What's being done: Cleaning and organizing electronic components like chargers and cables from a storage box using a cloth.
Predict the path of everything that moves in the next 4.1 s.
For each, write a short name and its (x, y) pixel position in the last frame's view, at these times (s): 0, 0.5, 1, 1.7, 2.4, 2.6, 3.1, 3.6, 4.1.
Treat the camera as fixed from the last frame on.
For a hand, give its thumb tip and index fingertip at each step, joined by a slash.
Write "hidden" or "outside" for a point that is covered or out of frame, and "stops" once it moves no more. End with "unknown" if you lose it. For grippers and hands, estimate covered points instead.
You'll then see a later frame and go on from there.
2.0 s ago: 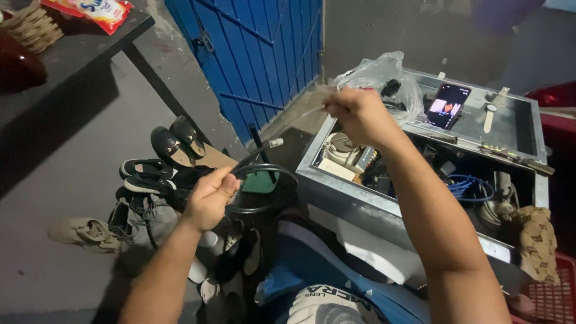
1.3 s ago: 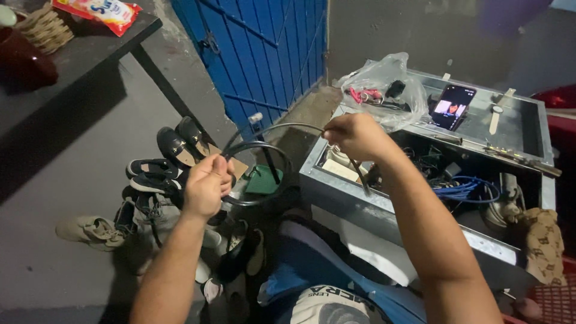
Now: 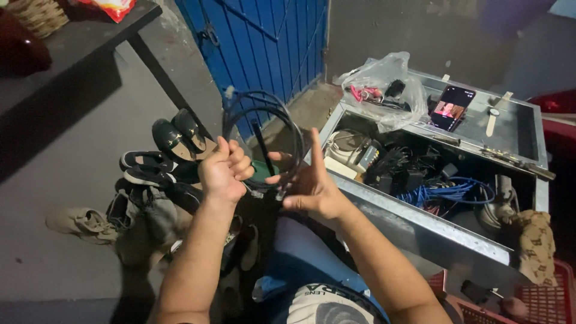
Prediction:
black network cable with clear plugs: (265, 142) (260, 141) (243, 136) (271, 128) (286, 139) (285, 136) (295, 142) (301, 143) (306, 145)
left hand: (219, 136)/(233, 148) (211, 135)/(225, 148) (192, 123)/(206, 136) (235, 136)/(242, 152) (243, 128)/(253, 141) (241, 127)/(253, 138) (260, 157)/(273, 135) (262, 177)/(271, 147) (271, 173)/(275, 143)
right hand: (285, 205)/(306, 130) (283, 187)/(279, 181) (295, 219)/(283, 208) (271, 168)/(271, 160) (272, 211)/(273, 167) (289, 189)/(278, 165) (303, 190)/(289, 171) (306, 192)/(290, 174) (300, 191)/(289, 176)

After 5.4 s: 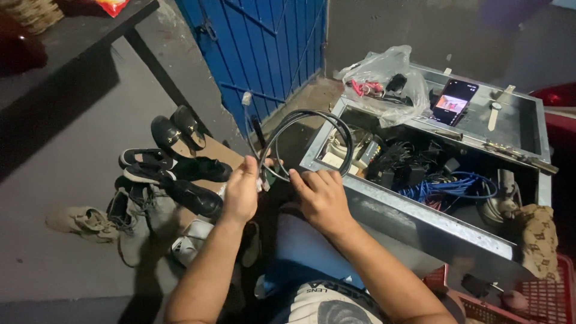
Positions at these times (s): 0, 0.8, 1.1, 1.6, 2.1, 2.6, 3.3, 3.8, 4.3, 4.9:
black network cable with clear plugs: (306, 147) (317, 180) (316, 186) (313, 195) (313, 217) (366, 225) (354, 158) (348, 162) stops
left hand: (249, 158)/(269, 159) (283, 178)/(276, 148) (289, 185)/(283, 150) (284, 182)/(288, 165) (291, 188)/(300, 189) (335, 203)/(340, 190) (269, 181)/(269, 174) (258, 184)/(259, 179) (255, 188)/(256, 185) (260, 186)/(260, 181)
right hand: (307, 193)/(290, 171) (331, 165)/(334, 140) (327, 170)/(326, 158) (322, 179)/(314, 168) (329, 204)/(331, 178) (389, 209)/(381, 202) (375, 149)/(378, 149) (385, 95)/(383, 95) (367, 95)/(362, 86) (362, 98)/(360, 91)

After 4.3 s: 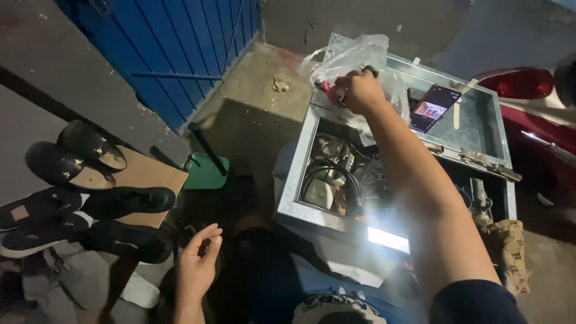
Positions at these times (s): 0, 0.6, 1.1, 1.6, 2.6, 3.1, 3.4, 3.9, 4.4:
pink toy figure: (329, 90) (329, 90) (343, 75) (400, 69) (273, 158) (303, 33) (307, 85) stops
white metal clamp with bolts: hidden hidden (378, 64) (449, 39) (453, 207) (447, 229) (414, 228) (390, 230) (495, 239)
left hand: (216, 237)/(216, 227) (223, 236)/(221, 224) (223, 235)/(221, 223) (247, 228)/(245, 211) (287, 152)/(297, 151) (360, 152)/(356, 131) (401, 238)/(401, 215) (369, 231)/(373, 221) (345, 252)/(344, 231)
right hand: (344, 95)/(338, 81) (339, 99)/(336, 88) (396, 41)/(385, 48) (499, 5)/(471, 14) (471, 164)/(454, 175) (479, 206)/(463, 207) (448, 209)/(434, 210) (414, 240)/(412, 220) (500, 256)/(508, 230)

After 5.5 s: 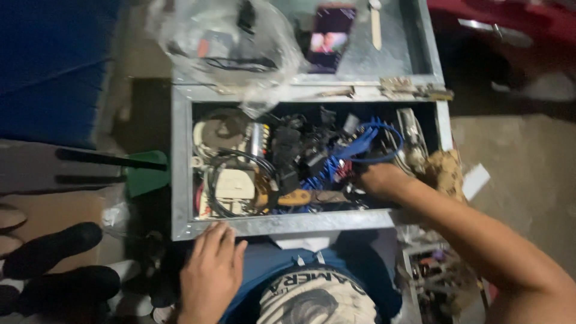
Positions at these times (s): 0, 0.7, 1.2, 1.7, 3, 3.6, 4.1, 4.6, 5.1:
thin black cable with plug: (239, 64) (238, 67) (239, 13) outside (322, 15) (306, 52) (329, 18) outside outside
black power adapter with cord: hidden hidden (248, 54) (244, 95) (268, 77) (210, 59) (190, 58) (188, 47) (98, 55)
left hand: (243, 244)/(229, 231) (248, 249)/(236, 234) (249, 249)/(240, 234) (254, 247)/(243, 230) (278, 100)/(255, 68) (241, 93)/(192, 52) (216, 82)/(169, 46) (190, 63)/(161, 49) (94, 66)/(64, 61)
right hand: (368, 187)/(373, 189) (252, 76)/(251, 66) (274, 29)/(278, 18) outside (344, 11)/(335, 11) (322, 36)/(315, 36) (338, 36)/(329, 42) outside/(335, 3) outside

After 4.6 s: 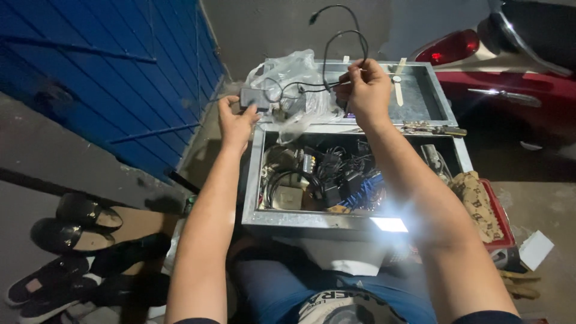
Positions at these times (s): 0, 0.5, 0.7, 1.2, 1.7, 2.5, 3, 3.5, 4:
thin black cable with plug: (342, 63) (374, 64) (378, 55) (369, 51) (333, 54) (272, 119) stops
black power adapter with cord: (254, 99) (198, 104) (177, 110) (135, 125) (90, 154) (183, 205) (252, 237) (254, 224) (274, 221)
tan patterned cloth: (477, 205) (477, 205) (477, 205) (477, 205) (477, 205) (477, 205) (477, 205) (464, 190) (365, 200)
left hand: (255, 107)/(238, 100) (197, 108)/(180, 105) (170, 112)/(159, 107) (123, 133)/(115, 125) (62, 142)/(55, 140) (198, 231)/(148, 158) (267, 267)/(248, 198) (270, 243)/(253, 202) (284, 235)/(272, 208)
right hand: (353, 64)/(350, 66) (396, 50)/(392, 53) (408, 38)/(405, 43) (394, 36)/(390, 40) (338, 43)/(337, 46) (275, 149)/(274, 139) (300, 212)/(294, 191) (457, 201)/(469, 190) (379, 201)/(377, 196)

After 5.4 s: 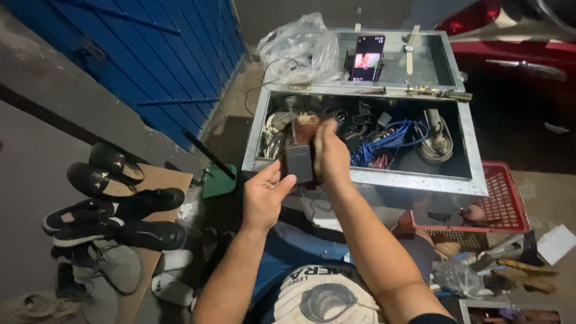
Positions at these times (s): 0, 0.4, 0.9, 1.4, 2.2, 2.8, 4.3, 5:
black power adapter with cord: (300, 163) (296, 165) (299, 168) (304, 172) (303, 175) (288, 171) (253, 197) (237, 175)
tan patterned cloth: (308, 131) (292, 144) (296, 146) (296, 150) (291, 155) (303, 155) (332, 142) (311, 149)
left hand: (295, 178)/(288, 155) (297, 180)/(287, 162) (290, 178)/(285, 164) (299, 183)/(295, 173) (296, 185)/(290, 176) (289, 189)/(277, 154) (249, 212)/(248, 179) (242, 191)/(239, 161)
right hand: (326, 120)/(306, 131) (324, 131)/(300, 142) (332, 130)/(299, 134) (331, 133)/(309, 138) (321, 141)/(298, 149) (316, 146)/(297, 144) (341, 126)/(335, 121) (336, 128)/(310, 128)

